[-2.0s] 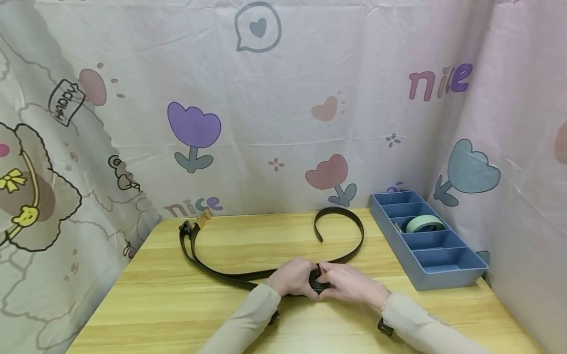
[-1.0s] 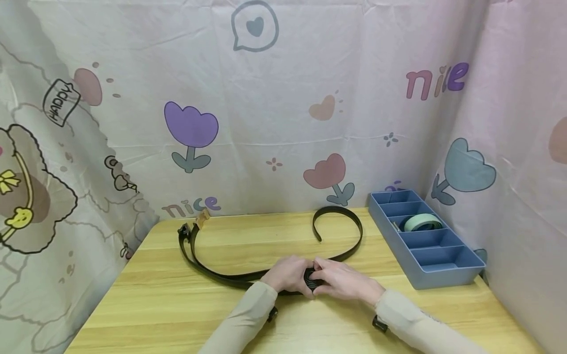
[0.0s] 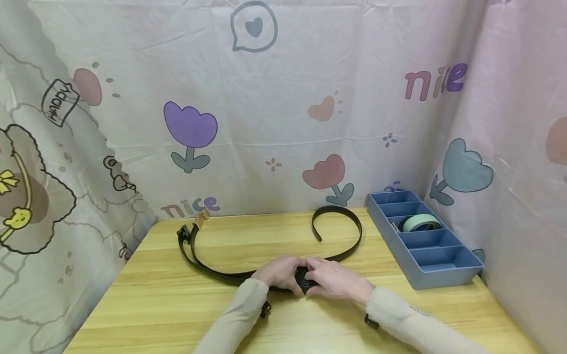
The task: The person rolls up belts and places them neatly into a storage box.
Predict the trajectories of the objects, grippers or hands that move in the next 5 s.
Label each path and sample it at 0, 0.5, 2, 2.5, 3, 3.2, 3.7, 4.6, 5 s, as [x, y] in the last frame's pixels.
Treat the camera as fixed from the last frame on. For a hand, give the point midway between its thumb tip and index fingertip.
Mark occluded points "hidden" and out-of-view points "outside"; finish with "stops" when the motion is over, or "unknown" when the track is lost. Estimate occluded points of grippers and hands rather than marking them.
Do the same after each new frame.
black belt with silver buckle: [303, 280] [302, 281] [314, 288] stops
left hand: [302, 290] [265, 295] [164, 257] [208, 256] [284, 278] [308, 292] [315, 297] stops
right hand: [303, 294] [300, 293] [315, 299] [315, 298] [315, 299] [315, 299] [314, 300] [316, 304] [317, 305]

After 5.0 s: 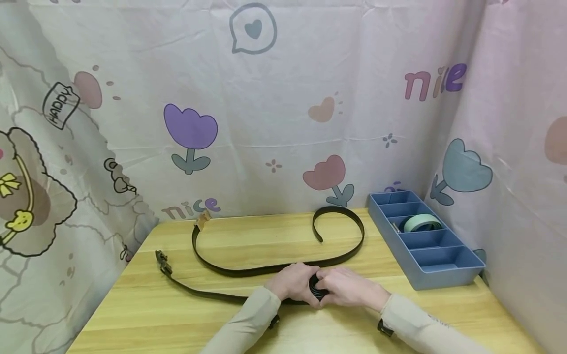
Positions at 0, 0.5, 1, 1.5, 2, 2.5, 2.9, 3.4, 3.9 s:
black belt with silver buckle: [316, 289] [312, 289] [309, 290] [308, 291] stops
left hand: [316, 299] [312, 299] [310, 298] [308, 301] [306, 299] [305, 302] stops
right hand: [318, 306] [313, 305] [312, 303] [311, 305] [310, 303] [312, 305] [310, 308] [305, 307] [306, 312]

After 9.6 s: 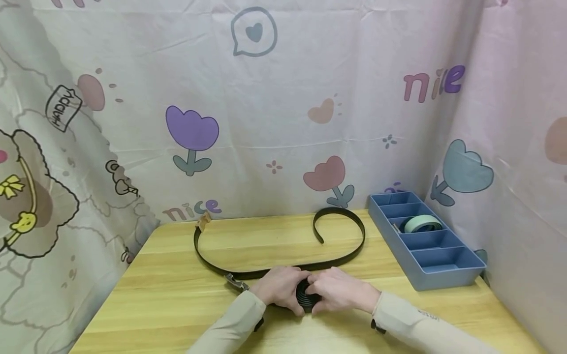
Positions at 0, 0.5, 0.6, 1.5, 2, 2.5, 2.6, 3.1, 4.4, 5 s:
black belt with silver buckle: [307, 297] [307, 299] [306, 298] [307, 301] [308, 302] [308, 303] [310, 303] [311, 304] [309, 301] [310, 282]
left hand: [302, 304] [304, 308] [305, 309] [302, 309] [302, 312] [301, 314] [301, 314] [301, 312] [294, 282] [297, 261]
right hand: [307, 311] [309, 316] [308, 317] [312, 318] [313, 317] [312, 323] [316, 320] [314, 322] [311, 320] [310, 290]

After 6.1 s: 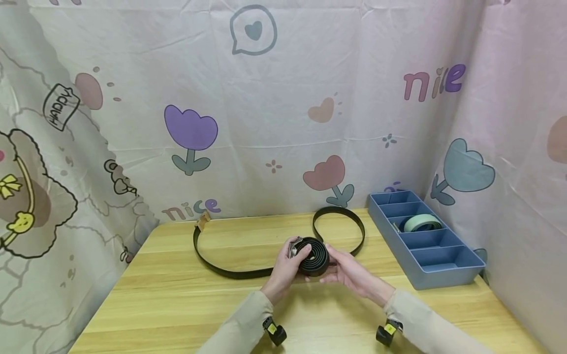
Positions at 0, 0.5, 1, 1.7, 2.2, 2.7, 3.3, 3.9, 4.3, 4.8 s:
black belt with silver buckle: [311, 257] [310, 254] [316, 257] [320, 259] [322, 258] [345, 249] [382, 233] [419, 229] [414, 233] [410, 237]
left hand: [301, 243] [305, 243] [311, 249] [314, 246] [318, 251] [340, 245] [371, 260] [407, 272] [419, 284] [419, 288]
right hand: [315, 250] [299, 263] [303, 258] [307, 257] [309, 261] [335, 251] [371, 235] [410, 227] [404, 232] [399, 237]

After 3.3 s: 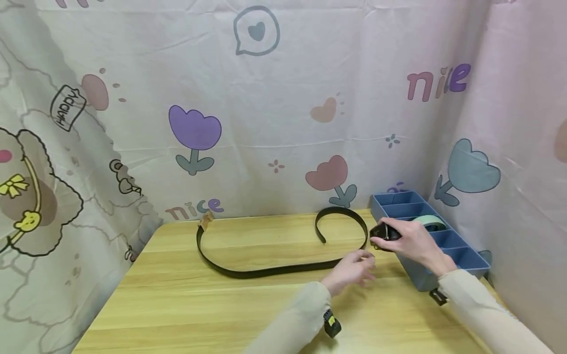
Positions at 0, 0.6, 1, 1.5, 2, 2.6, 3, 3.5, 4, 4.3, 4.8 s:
black belt with silver buckle: [384, 234] [423, 230] [417, 234] [414, 238] [414, 241] [431, 241] stops
black belt with gold buckle: [286, 268] [286, 268] [286, 268] [286, 268] [286, 268] [286, 268] [283, 263] [281, 292] [269, 297] [269, 296] [253, 307]
left hand: [373, 261] [410, 274] [423, 285] [422, 290] [413, 291] [349, 291] [304, 271] [273, 300] [228, 315] [226, 312] [306, 315]
right hand: [374, 236] [414, 228] [407, 233] [402, 238] [404, 234] [348, 248] [328, 243] [327, 246] [334, 242] [348, 238] [353, 246]

